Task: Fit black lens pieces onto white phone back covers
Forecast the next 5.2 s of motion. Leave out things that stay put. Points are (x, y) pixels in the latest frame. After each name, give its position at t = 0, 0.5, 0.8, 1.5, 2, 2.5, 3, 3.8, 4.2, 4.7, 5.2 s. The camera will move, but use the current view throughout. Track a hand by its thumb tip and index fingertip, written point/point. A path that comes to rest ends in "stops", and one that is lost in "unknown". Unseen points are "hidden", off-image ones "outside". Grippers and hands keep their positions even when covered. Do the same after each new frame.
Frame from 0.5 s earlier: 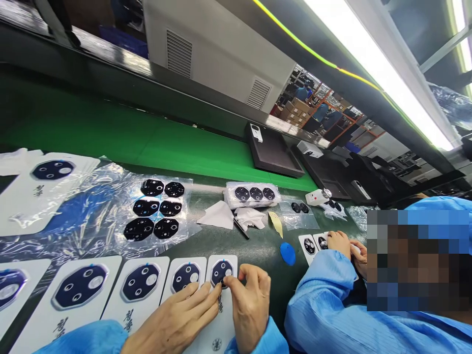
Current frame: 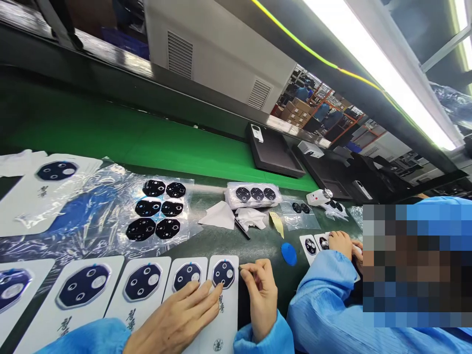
small black piece: (240, 268) (241, 269) (241, 269) (219, 277) (218, 276) (217, 275) (218, 274) (214, 285) (212, 292) (206, 296) (184, 288)
left hand: (206, 308)/(218, 305) (204, 299)/(213, 293) (203, 298)/(213, 292) (201, 297)/(215, 292) (199, 296)/(215, 292) (195, 292)/(215, 293) (194, 294)/(214, 294) (156, 324)/(173, 321) (157, 319)/(177, 310) stops
right hand: (242, 266)/(235, 273) (250, 272)/(241, 279) (243, 272)/(237, 275) (229, 268)/(220, 274) (231, 265)/(221, 272) (230, 263)/(220, 272) (229, 264)/(221, 276) (231, 307)/(232, 306) (220, 304)/(211, 291) (213, 293)/(207, 296) (199, 281)/(187, 285)

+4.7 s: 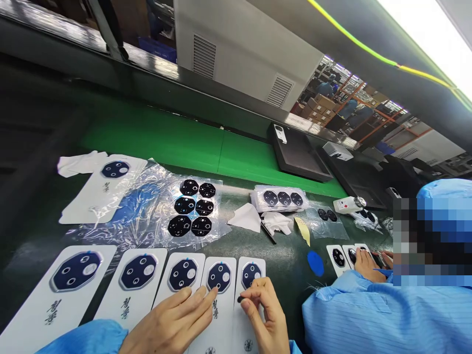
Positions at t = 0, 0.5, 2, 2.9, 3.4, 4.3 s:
small black piece: (240, 299) (219, 287) (220, 290) (229, 275) (213, 280) (211, 278)
left hand: (202, 314)/(214, 310) (203, 312)/(215, 307) (199, 317)/(214, 310) (198, 305)/(207, 298) (193, 305)/(209, 297) (190, 306)/(207, 297)
right hand: (247, 297)/(240, 298) (232, 282)/(221, 284) (235, 274)/(224, 285) (236, 276)/(228, 276) (226, 270)/(216, 279) (226, 266)/(218, 277)

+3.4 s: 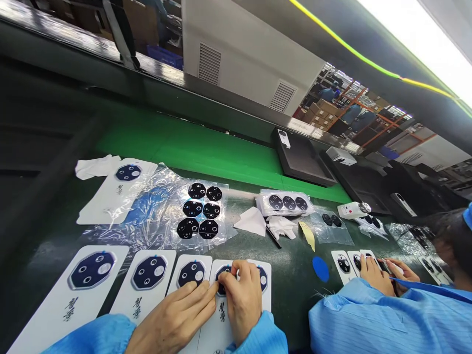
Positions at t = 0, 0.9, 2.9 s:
small black piece: (220, 283) (219, 281) (217, 300)
left hand: (203, 306)/(217, 300) (200, 307)/(215, 300) (164, 322)/(185, 307)
right hand: (233, 273)/(222, 282) (233, 269)/(225, 280) (221, 301)/(217, 297)

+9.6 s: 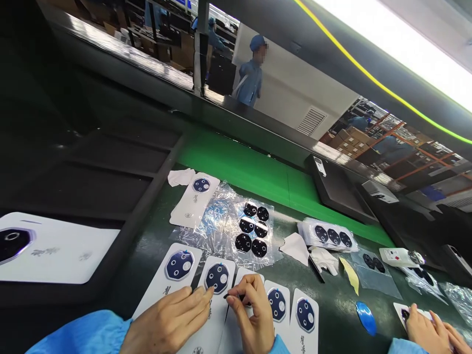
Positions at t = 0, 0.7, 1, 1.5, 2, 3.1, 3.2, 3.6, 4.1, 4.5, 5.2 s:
small black piece: (226, 296) (223, 281) (216, 289) (215, 287) (215, 287) (251, 301) (250, 299) (240, 286) (227, 279) (214, 276) (210, 278)
left hand: (201, 308)/(211, 306) (202, 307)/(211, 306) (202, 307)/(211, 306) (199, 305)/(210, 305) (198, 306)/(210, 304) (195, 296)/(209, 290) stops
right hand: (234, 292)/(228, 297) (234, 275)/(222, 281) (229, 275)/(218, 285) (227, 276)/(217, 286) (224, 281)/(219, 286) (251, 298)/(248, 295) (249, 297)/(248, 301) (244, 287)/(239, 286) (225, 282)/(223, 278) (226, 271)/(216, 277) (224, 267)/(214, 275)

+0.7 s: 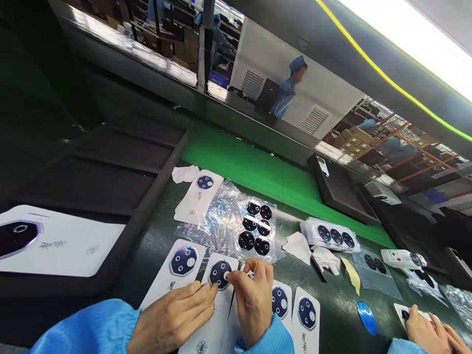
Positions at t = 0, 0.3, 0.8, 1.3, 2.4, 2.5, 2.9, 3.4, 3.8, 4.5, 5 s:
small black piece: (226, 277) (220, 285) (220, 284) (219, 283) (255, 298) (254, 296) (244, 283) (230, 276) (218, 272) stops
left hand: (207, 302)/(215, 302) (207, 303)/(215, 302) (205, 301)/(215, 301) (204, 302)/(214, 300) (201, 291)/(213, 286) stops
right hand: (238, 272)/(226, 278) (232, 272)/(222, 282) (231, 273)/(221, 283) (228, 278)/(223, 283) (256, 295)/(252, 292) (253, 294)/(252, 298) (248, 284)/(243, 283) (229, 279)/(227, 275) (229, 268)/(220, 273) (228, 264)/(218, 271) (223, 264)/(216, 273)

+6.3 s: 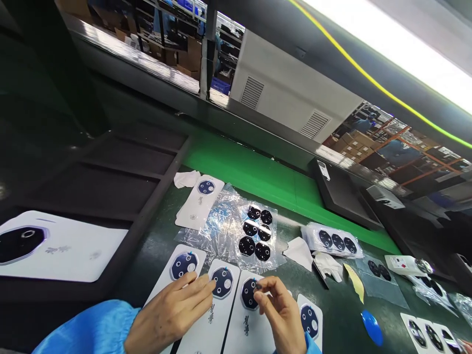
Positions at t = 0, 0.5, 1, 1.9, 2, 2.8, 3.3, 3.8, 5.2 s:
small black piece: (258, 287) (234, 294) (206, 301) (176, 274) (178, 274) (181, 273) (174, 275) (175, 273) (194, 268)
left hand: (203, 298)/(213, 298) (157, 301)/(178, 291) (156, 299)/(176, 291) (152, 295)/(173, 289) (152, 295)/(173, 290) (153, 296)/(173, 290) (152, 296)/(172, 291) (152, 295)/(172, 290) (154, 284)/(171, 280)

